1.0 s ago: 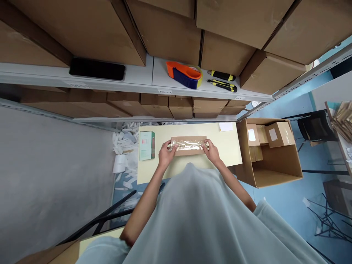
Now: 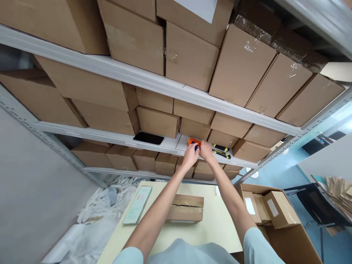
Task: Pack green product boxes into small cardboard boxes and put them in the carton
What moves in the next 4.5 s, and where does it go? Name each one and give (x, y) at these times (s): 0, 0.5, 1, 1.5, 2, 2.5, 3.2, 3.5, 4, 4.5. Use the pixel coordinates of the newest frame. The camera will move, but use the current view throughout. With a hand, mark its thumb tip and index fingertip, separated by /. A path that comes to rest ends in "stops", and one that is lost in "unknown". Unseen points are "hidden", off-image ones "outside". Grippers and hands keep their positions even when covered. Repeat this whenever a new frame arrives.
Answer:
orange and blue tape dispenser: (195, 144) (195, 146) (190, 191) (181, 205) (184, 212) (186, 223) (189, 205) (188, 205) (186, 206) (188, 208)
left hand: (197, 149)/(199, 144) (190, 163)/(191, 159) (184, 206)/(184, 204) (168, 199)/(169, 190) (174, 202)/(175, 205) (172, 206)/(171, 210) (170, 202)/(168, 206) (169, 203)/(167, 207) (172, 204)/(170, 209) (180, 229)/(180, 193)
right hand: (199, 147)/(200, 144) (198, 154)/(198, 149) (186, 200)/(186, 194) (177, 217)/(177, 209) (184, 226)/(185, 218) (184, 232)/(188, 231) (187, 209)/(197, 210) (185, 208)/(195, 208) (182, 210)/(194, 208) (184, 214)/(194, 211)

